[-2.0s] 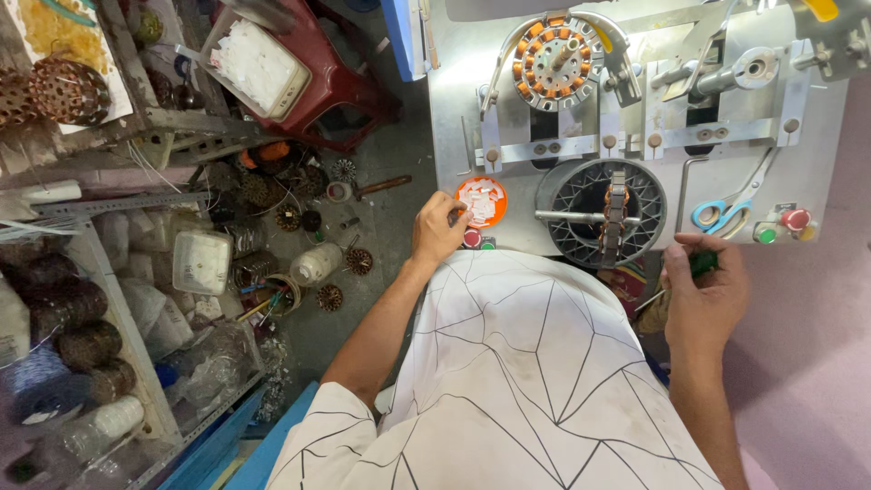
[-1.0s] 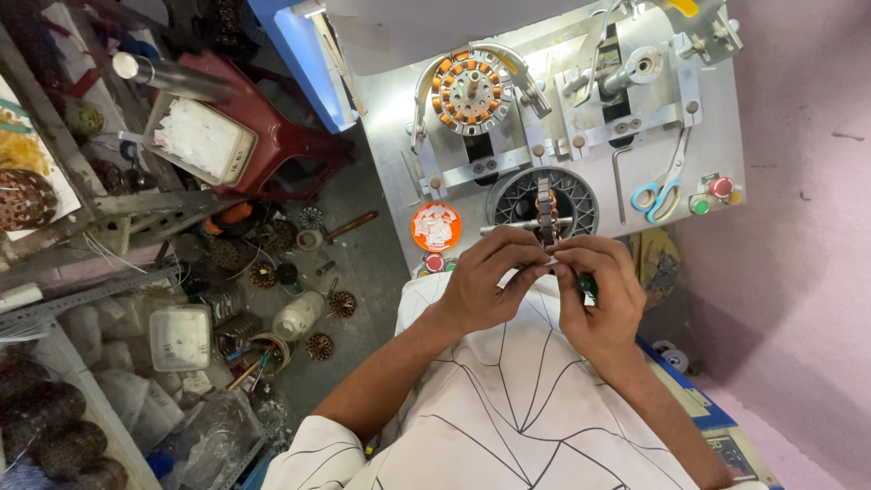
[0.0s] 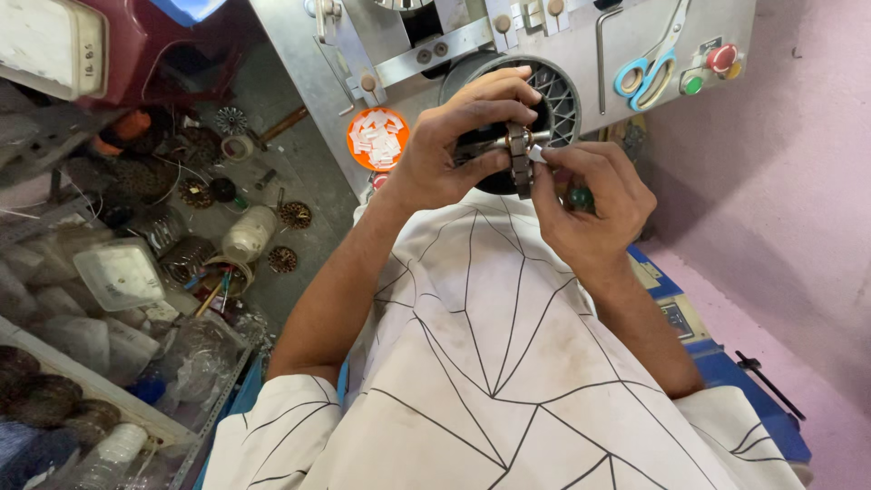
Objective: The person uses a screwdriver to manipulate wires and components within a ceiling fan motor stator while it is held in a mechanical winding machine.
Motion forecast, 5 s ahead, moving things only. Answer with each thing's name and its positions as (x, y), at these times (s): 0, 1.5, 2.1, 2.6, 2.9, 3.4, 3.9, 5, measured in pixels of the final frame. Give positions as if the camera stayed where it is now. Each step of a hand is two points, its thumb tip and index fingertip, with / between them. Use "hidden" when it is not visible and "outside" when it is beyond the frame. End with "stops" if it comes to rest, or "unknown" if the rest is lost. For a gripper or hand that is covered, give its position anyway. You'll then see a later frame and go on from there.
green-handled screwdriver: (580, 199) (564, 200) (593, 132) (565, 129) (632, 125) (622, 193) (591, 191) (644, 212)
copper-wound fan stator with steel shaft: (519, 154) (515, 156) (515, 157) (518, 142) (516, 146) (533, 144) (524, 150) (524, 153)
left hand: (515, 166)/(525, 119) (508, 160)/(518, 122) (506, 167)/(520, 116) (506, 151)/(514, 102) (536, 218)/(511, 71) (521, 168)/(541, 89) (518, 167)/(537, 117) (505, 170)/(535, 118)
right hand: (543, 159)/(553, 148) (534, 166)/(537, 154) (541, 158)/(541, 135) (532, 147)/(542, 118) (642, 117)/(686, 74) (586, 181)/(685, 190) (563, 178)/(624, 208) (610, 178)/(619, 194)

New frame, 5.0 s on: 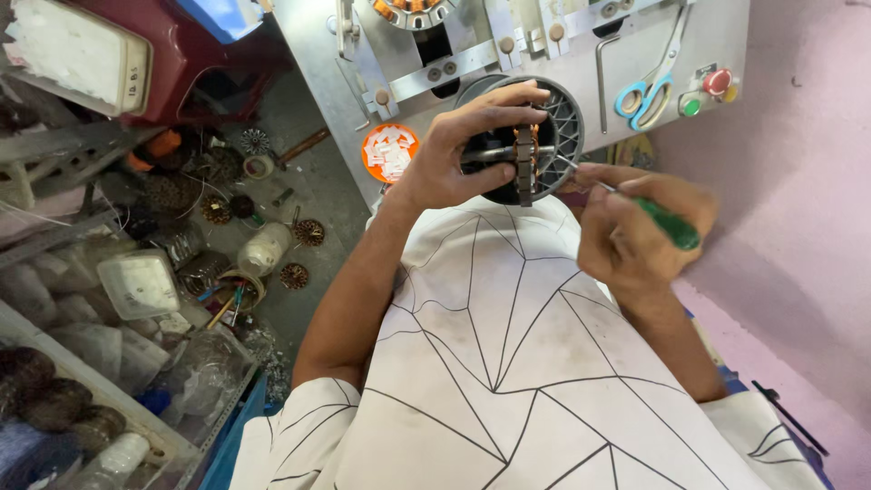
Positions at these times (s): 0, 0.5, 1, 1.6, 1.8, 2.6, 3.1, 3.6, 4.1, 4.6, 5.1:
green-handled screwdriver: (640, 206) (582, 144) (617, 178) (680, 470) outside (578, 241) (560, 227) (581, 209) (568, 205) (605, 170) (597, 152)
small white insulation paper piece: hidden hidden hidden hidden (370, 152) (517, 214) (523, 215) (541, 170) (538, 166) hidden hidden
left hand: (507, 171)/(534, 121) (514, 157)/(527, 112) (388, 151)/(390, 140) (392, 162)/(384, 156) (368, 146)/(363, 144) (505, 211)/(505, 205) (511, 211)/(517, 204) (520, 171)/(538, 126) (519, 164)/(538, 127) (518, 166)/(537, 126) (520, 175)/(538, 129)
right hand: (606, 175)/(614, 187) (554, 155)/(556, 148) (587, 158)/(620, 108) (595, 441)/(583, 460) outside/(566, 452) (526, 214)/(534, 207) (533, 211)/(538, 201) (548, 176)/(557, 166) (543, 172)/(544, 165) (550, 171)/(553, 157) (548, 170)/(551, 148)

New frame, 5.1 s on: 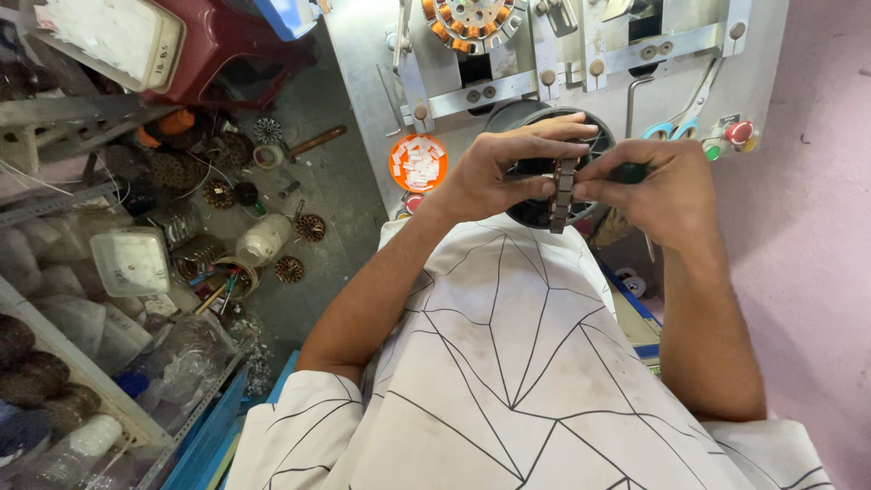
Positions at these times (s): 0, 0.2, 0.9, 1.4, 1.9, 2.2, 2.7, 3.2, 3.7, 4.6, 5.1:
green-handled screwdriver: (631, 180) (631, 178) (676, 185) (657, 221) (627, 220) (657, 205) (600, 251) (624, 219) (631, 213) (651, 228) (643, 234)
copper-wound fan stator with steel shaft: (563, 184) (563, 186) (559, 177) (566, 172) (560, 179) (561, 181) (566, 186) (565, 183) (566, 185) (570, 160) (570, 160)
left hand: (557, 193)/(581, 151) (552, 191)/(581, 151) (571, 239)/(593, 113) (562, 190)/(592, 121) (551, 192)/(583, 146) (557, 241)/(601, 128) (560, 202)/(595, 148) (561, 196)/(589, 159) (565, 201)/(596, 161) (416, 158)/(410, 148) (417, 157)/(408, 147)
right hand: (580, 191)/(586, 171) (577, 191)/(587, 171) (692, 174)/(736, 141) (623, 208)/(728, 229) (598, 208)/(658, 243) (624, 194)/(701, 200) (583, 238)/(606, 268) (602, 210)/(659, 202) (612, 208)/(663, 208) (650, 206)/(668, 188) (642, 209)/(663, 197)

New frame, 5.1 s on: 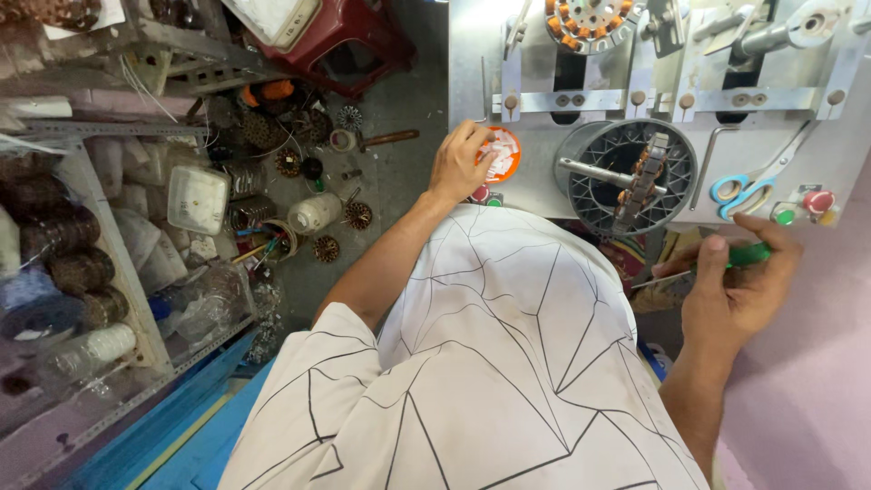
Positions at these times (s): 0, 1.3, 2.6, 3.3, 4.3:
green-handled screwdriver: (708, 264) hidden (717, 208) (684, 200) (748, 164)
copper-wound fan stator with steel shaft: (644, 181) hidden (658, 155) (658, 160) (681, 162)
left hand: (495, 154)/(490, 142) (565, 169)/(564, 143) (659, 154)/(708, 113) (664, 151)/(693, 121) (657, 161)/(703, 118)
right hand: (713, 239)/(737, 232) (610, 138)/(611, 141) (684, 176)/(704, 169) (674, 167)/(684, 159) (686, 169)/(712, 162)

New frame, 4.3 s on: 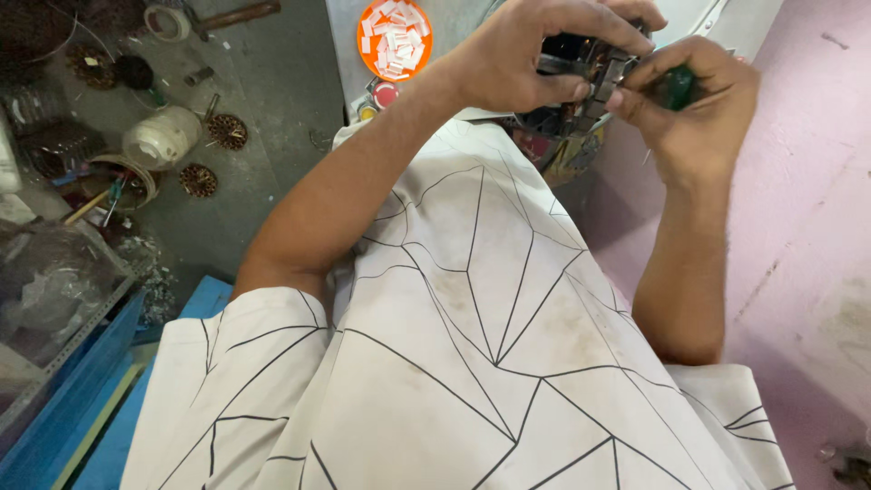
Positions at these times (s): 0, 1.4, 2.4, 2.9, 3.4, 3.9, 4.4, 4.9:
green-handled screwdriver: (674, 90) (691, 156) (739, 80) (749, 151) (661, 99) (651, 163) (659, 181) (608, 181)
copper-wound fan stator with steel shaft: (599, 82) (607, 89) (604, 97) (615, 97) (611, 93) (617, 83) stops
left hand: (579, 99)/(635, 44) (602, 108)/(642, 63) (602, 101)/(641, 71) (601, 113)/(659, 66) (591, 107)/(653, 44) (406, 72)/(398, 54) (407, 48)/(405, 39) (515, 158)/(515, 145)
right hand: (607, 97)/(637, 89) (649, 145)/(732, 184) (698, 83)/(808, 52) (684, 127)/(701, 120) (617, 104)/(632, 101) (647, 134)/(649, 114) (657, 155)/(657, 140) (541, 171)/(567, 161)

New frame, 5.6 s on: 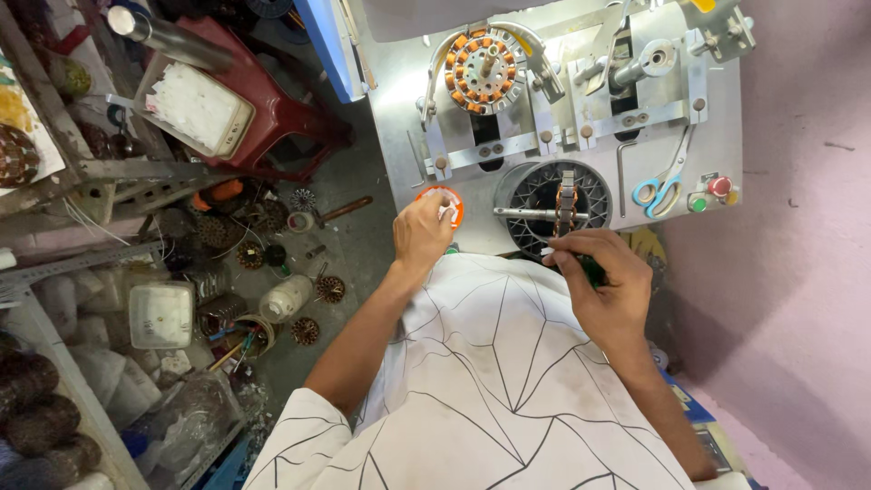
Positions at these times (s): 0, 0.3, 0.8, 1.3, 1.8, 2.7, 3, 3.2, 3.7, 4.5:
green-handled screwdriver: (579, 272) (590, 273) (584, 270) (601, 267) (592, 267) (611, 232) (610, 224) (600, 224) (659, 230) (609, 271)
copper-wound fan stator with steel shaft: (566, 210) (566, 210) (566, 210) (556, 226) (558, 228) (557, 230) (558, 231) (562, 224) stops
small white insulation paper piece: (547, 250) (549, 242) (559, 254) (569, 233) (568, 231) (566, 231) hidden hidden hidden hidden
left hand: (452, 210)/(447, 202) (543, 252)/(541, 231) (548, 254)/(551, 244) (553, 236)/(572, 197) (555, 236)/(568, 205) (553, 232)/(569, 201) (555, 237)/(570, 201) (550, 223)/(568, 197) (572, 270)/(583, 180) (555, 225)/(577, 185)
right hand: (560, 252)/(559, 241) (562, 245)/(565, 237) (566, 252)/(568, 248) (574, 239)/(584, 231) (570, 236)/(580, 232) (573, 238)/(577, 226) (571, 236)/(579, 222) (573, 226)/(585, 219) (680, 222)/(702, 212) (588, 255)/(632, 289)

